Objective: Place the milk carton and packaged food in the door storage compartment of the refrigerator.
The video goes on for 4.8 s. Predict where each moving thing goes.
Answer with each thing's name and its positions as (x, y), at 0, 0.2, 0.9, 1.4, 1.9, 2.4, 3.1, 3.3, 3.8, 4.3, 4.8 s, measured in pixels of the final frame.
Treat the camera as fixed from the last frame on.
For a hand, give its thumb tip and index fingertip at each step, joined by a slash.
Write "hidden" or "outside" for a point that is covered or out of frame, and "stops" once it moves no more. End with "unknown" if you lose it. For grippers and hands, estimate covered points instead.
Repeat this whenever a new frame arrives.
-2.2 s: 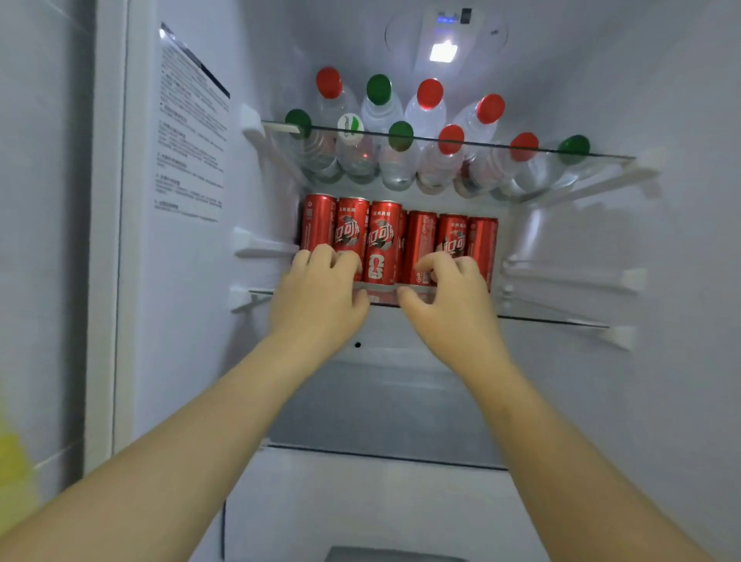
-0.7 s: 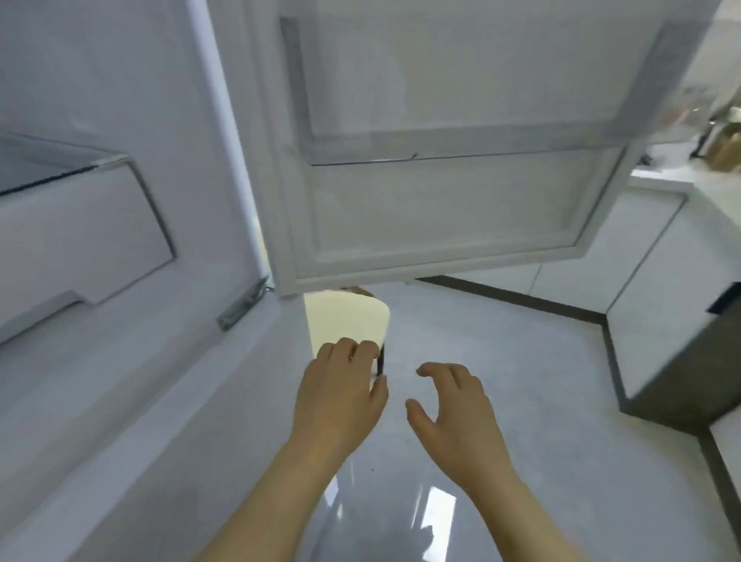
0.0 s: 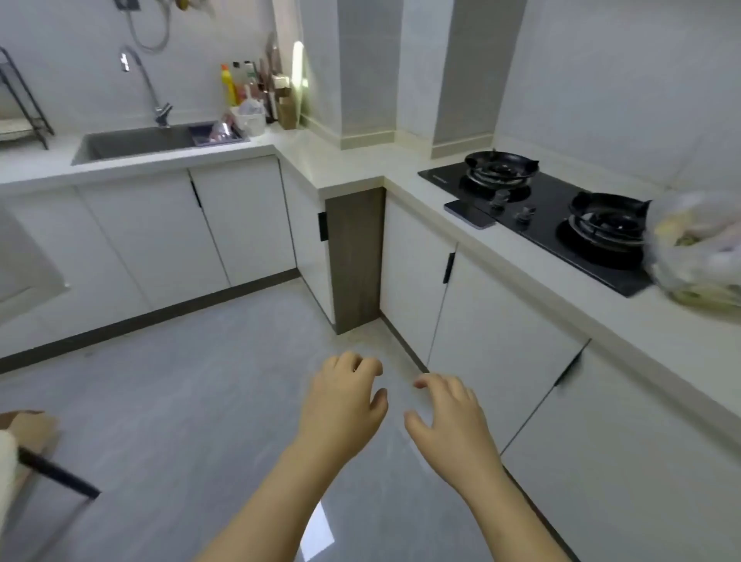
clear plastic bag with red print: (698, 253) (698, 253) (698, 253) (698, 253) outside outside outside outside outside outside (737, 315)
cream and brown coconut drink pouch: hidden (690, 225) (690, 225) (690, 225) (690, 225) (690, 225) (726, 238) (716, 251) (708, 268) (694, 281) (694, 281)
left hand: (391, 374)/(387, 353) (487, 353)/(482, 335) (567, 282)/(575, 270) (638, 259)/(648, 251) (729, 244)/(723, 215) (739, 265)/outside (715, 234)/(708, 235) (704, 245)/(703, 246) (687, 253)/(701, 228) (740, 239)/outside (725, 252)/(713, 253)
right hand: (407, 400)/(409, 368) (501, 384)/(504, 359) (571, 312)/(586, 303) (654, 292)/(671, 282) (720, 257)/outside (726, 271)/outside outside outside outside outside outside

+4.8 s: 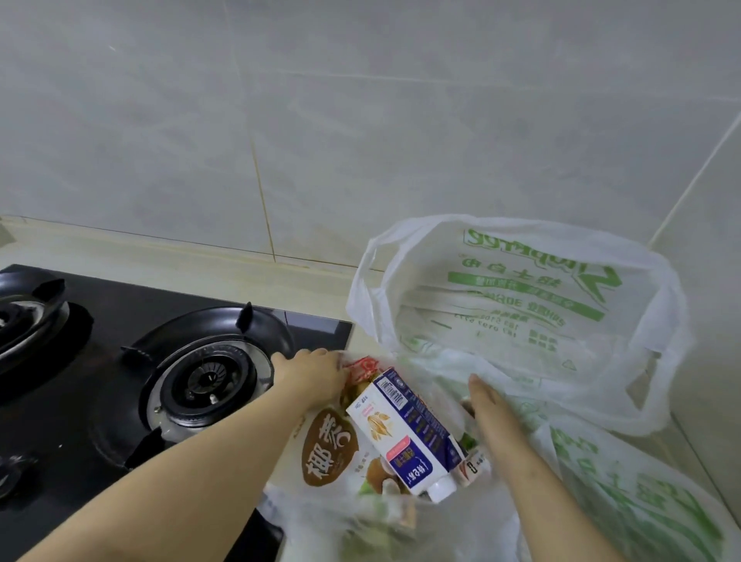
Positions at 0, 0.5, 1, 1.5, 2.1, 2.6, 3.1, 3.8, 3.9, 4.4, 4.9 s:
clear plastic bag with red print: (399, 469) (386, 485) (390, 524) stops
cream and brown coconut drink pouch: (329, 447) (329, 447) (330, 456) (322, 476) (262, 515) (281, 479) (248, 467) stops
blue and white capped milk carton: (405, 433) (405, 433) (417, 450) (414, 450) (441, 531) (405, 517) (403, 481) (391, 388) (390, 393) (392, 421) (392, 421)
white and green milk carton: hidden hidden hidden hidden hidden hidden hidden (384, 449) (384, 449) (367, 448) (362, 458)
white and green milk carton: (469, 457) (469, 457) (469, 457) (469, 457) (469, 457) (469, 457) (452, 445) (435, 433) (432, 439) stops
left hand: (347, 365)/(340, 356) (326, 380)/(326, 366) (349, 507)/(332, 419) (321, 473)/(321, 403) (280, 417)/(284, 414) (293, 461)/(322, 393) (391, 459)/(392, 385) (390, 455)/(393, 401) (398, 469)/(393, 391) (390, 497)/(372, 498) (370, 503)/(326, 436)
right hand: (468, 374)/(460, 376) (476, 454)/(478, 436) (430, 495)/(429, 473) (397, 502)/(429, 471) (453, 541)/(483, 509) (423, 545)/(449, 492) (463, 478)/(450, 456) (421, 472)/(469, 415) (424, 480)/(462, 417) (431, 484)/(467, 420) (425, 484)/(469, 420)

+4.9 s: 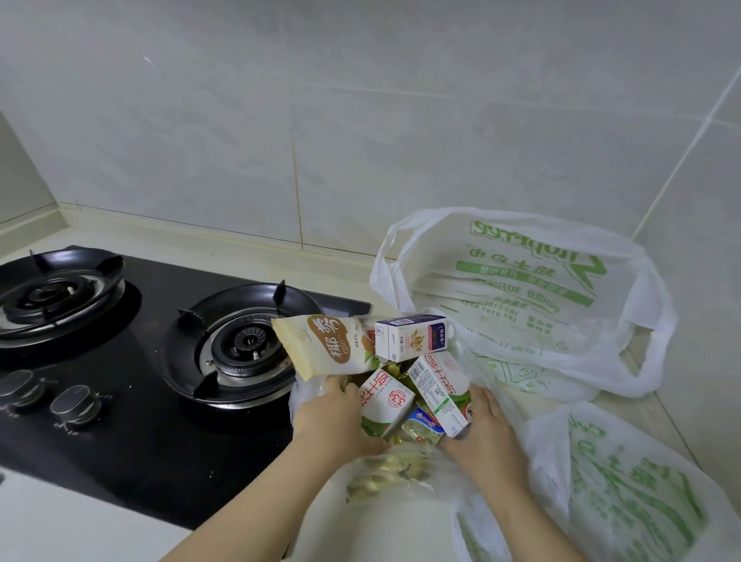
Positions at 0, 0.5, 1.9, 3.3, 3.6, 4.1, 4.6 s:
white and green milk carton: (383, 401) (396, 401) (417, 392) (412, 395) (405, 369) (261, 378) outside
white and green milk carton: (440, 392) (452, 385) (453, 388) (465, 401) (467, 371) (364, 372) outside
left hand: (390, 436)/(352, 386) (412, 421)/(371, 370) (414, 382)/(408, 339) (411, 404)/(401, 363) (405, 374)/(399, 328) (266, 366)/(261, 305) outside
right hand: (434, 430)/(473, 381) (450, 414)/(474, 392) (440, 404)/(451, 339) (462, 415)/(473, 383) (459, 381)/(475, 348) (357, 364)/(370, 308) outside

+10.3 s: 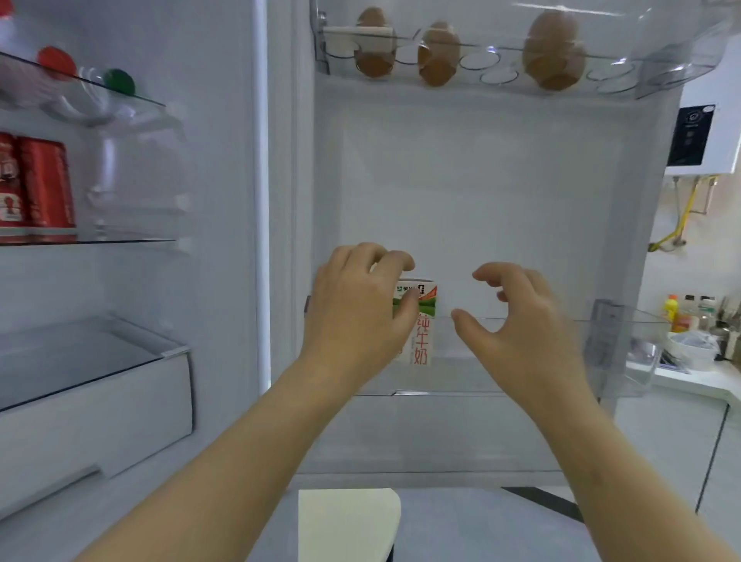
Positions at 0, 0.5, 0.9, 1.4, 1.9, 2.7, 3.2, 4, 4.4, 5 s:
left hand: (411, 281)/(405, 267) (630, 465)/(616, 442) outside unknown
right hand: (454, 309)/(471, 273) (645, 464)/(671, 420) outside unknown

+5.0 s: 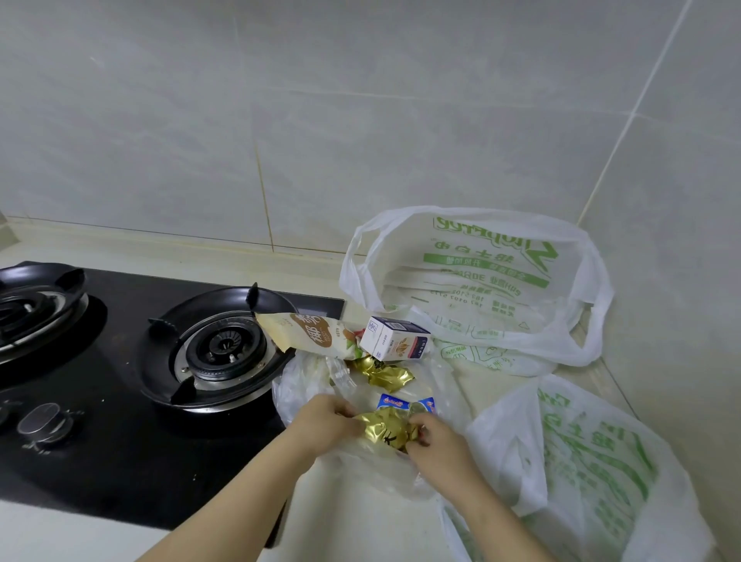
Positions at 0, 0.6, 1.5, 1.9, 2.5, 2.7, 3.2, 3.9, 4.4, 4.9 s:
blue and white capped milk carton: (395, 340) (398, 337) (393, 391) (398, 394) (352, 351) (323, 352) (160, 486) hidden hidden hidden
gold foil food packet: (388, 428) (423, 414) (429, 409) (432, 412) (387, 346) (361, 346) (220, 450) hidden hidden hidden
left hand: (361, 423)/(364, 424) (398, 348)/(404, 350) (390, 411)/(369, 379) (408, 396)/(388, 376) (345, 350)/(330, 328) (318, 354)/(300, 331) (153, 498)/(112, 495) unknown
right hand: (410, 444)/(399, 422) (401, 412)/(404, 398) (407, 403)/(417, 393) (408, 427)/(425, 401) (366, 351)/(375, 338) (340, 346)/(353, 332) (196, 476)/(206, 440) unknown

